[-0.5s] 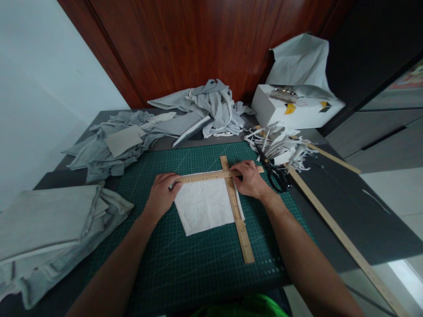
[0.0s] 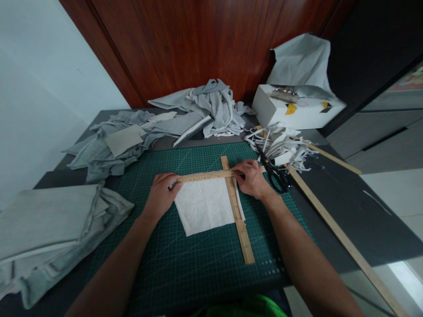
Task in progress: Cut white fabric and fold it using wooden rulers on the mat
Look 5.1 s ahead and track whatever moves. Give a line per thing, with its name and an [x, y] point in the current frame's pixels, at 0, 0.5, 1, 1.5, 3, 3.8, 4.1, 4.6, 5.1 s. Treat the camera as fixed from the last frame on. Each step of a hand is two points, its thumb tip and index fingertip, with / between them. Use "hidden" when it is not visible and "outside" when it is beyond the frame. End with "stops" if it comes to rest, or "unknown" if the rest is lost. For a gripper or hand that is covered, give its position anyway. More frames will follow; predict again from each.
left hand: [180, 183]/[182, 180] [179, 184]/[181, 181] [179, 185]/[179, 180] [180, 185]/[183, 180] [167, 186]/[174, 181] stops
right hand: [236, 175]/[231, 173] [236, 175]/[232, 173] [236, 176]/[232, 174] [227, 182]/[220, 178] [227, 185]/[220, 176] [232, 178]/[227, 172] [238, 175]/[233, 173] [239, 174]/[232, 173] [242, 172]/[235, 170]

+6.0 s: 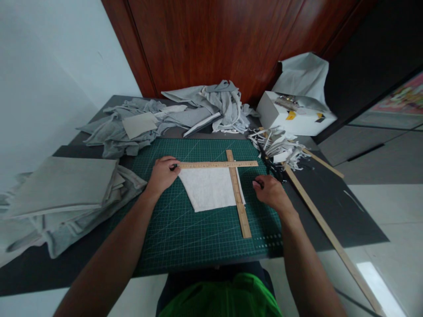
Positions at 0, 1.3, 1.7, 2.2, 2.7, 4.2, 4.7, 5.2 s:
pink tailor's chalk: [254, 183] [230, 175] [202, 165] [187, 162] [186, 164] [201, 162] [234, 189] [234, 191]
right hand: [256, 184]/[254, 183] [228, 174]/[228, 176] [202, 164]/[202, 167] [186, 161]/[187, 164] [185, 164]/[186, 167] [198, 162]/[202, 162] [234, 189]/[234, 191] [229, 166]/[224, 165]

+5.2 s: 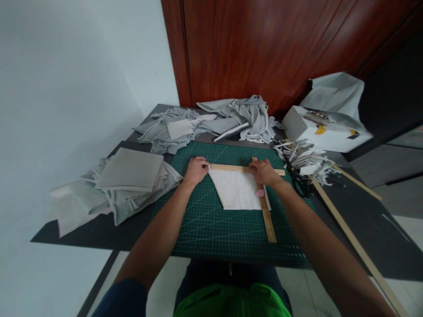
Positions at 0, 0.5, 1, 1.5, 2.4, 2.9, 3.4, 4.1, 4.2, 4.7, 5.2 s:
short wooden ruler: [243, 169] [246, 159] [234, 180] [235, 182] [231, 184] [231, 184] [231, 183] [230, 183] [229, 183] [219, 183] [208, 182]
left hand: [206, 166]/[212, 165] [206, 166]/[212, 165] [206, 166]/[211, 166] [206, 166]/[211, 166] [206, 166]/[211, 166] [207, 165]/[212, 167] [233, 185]/[239, 168] [232, 189]/[239, 175] [231, 190]/[236, 177] [221, 189]/[225, 178] [210, 188]/[214, 176]
right hand: [255, 171]/[249, 170] [251, 162]/[248, 162] [233, 177]/[232, 176] [234, 181]/[231, 174] [234, 183]/[228, 180] [233, 182]/[226, 181] [234, 185]/[232, 179] [237, 186]/[234, 176] stops

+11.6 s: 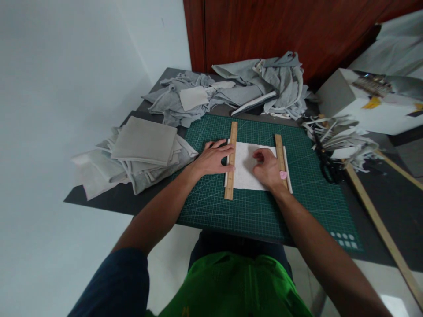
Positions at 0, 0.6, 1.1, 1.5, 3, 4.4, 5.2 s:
left hand: [233, 168]/[237, 151] [231, 168]/[235, 153] [231, 169]/[235, 153] [231, 169]/[235, 153] [232, 170]/[236, 150] [225, 168]/[228, 153] [224, 168]/[229, 153]
right hand: [257, 166]/[254, 155] [256, 167]/[252, 156] [255, 166]/[252, 156] [253, 166]/[249, 156] [228, 178]/[228, 146] unknown

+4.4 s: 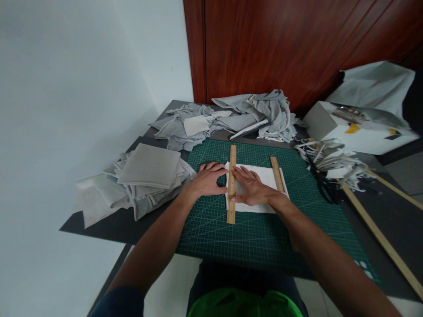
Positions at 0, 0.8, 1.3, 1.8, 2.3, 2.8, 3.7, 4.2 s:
pink tailor's chalk: [283, 195] [283, 195] [283, 195] [283, 195] [284, 194] [284, 194] [235, 178] [233, 179]
left hand: [227, 190]/[230, 175] [227, 189]/[231, 174] [226, 189]/[231, 174] [229, 187]/[234, 171] [230, 187]/[231, 172] [230, 187]/[232, 173] [233, 182]/[234, 177] [235, 180]/[235, 177]

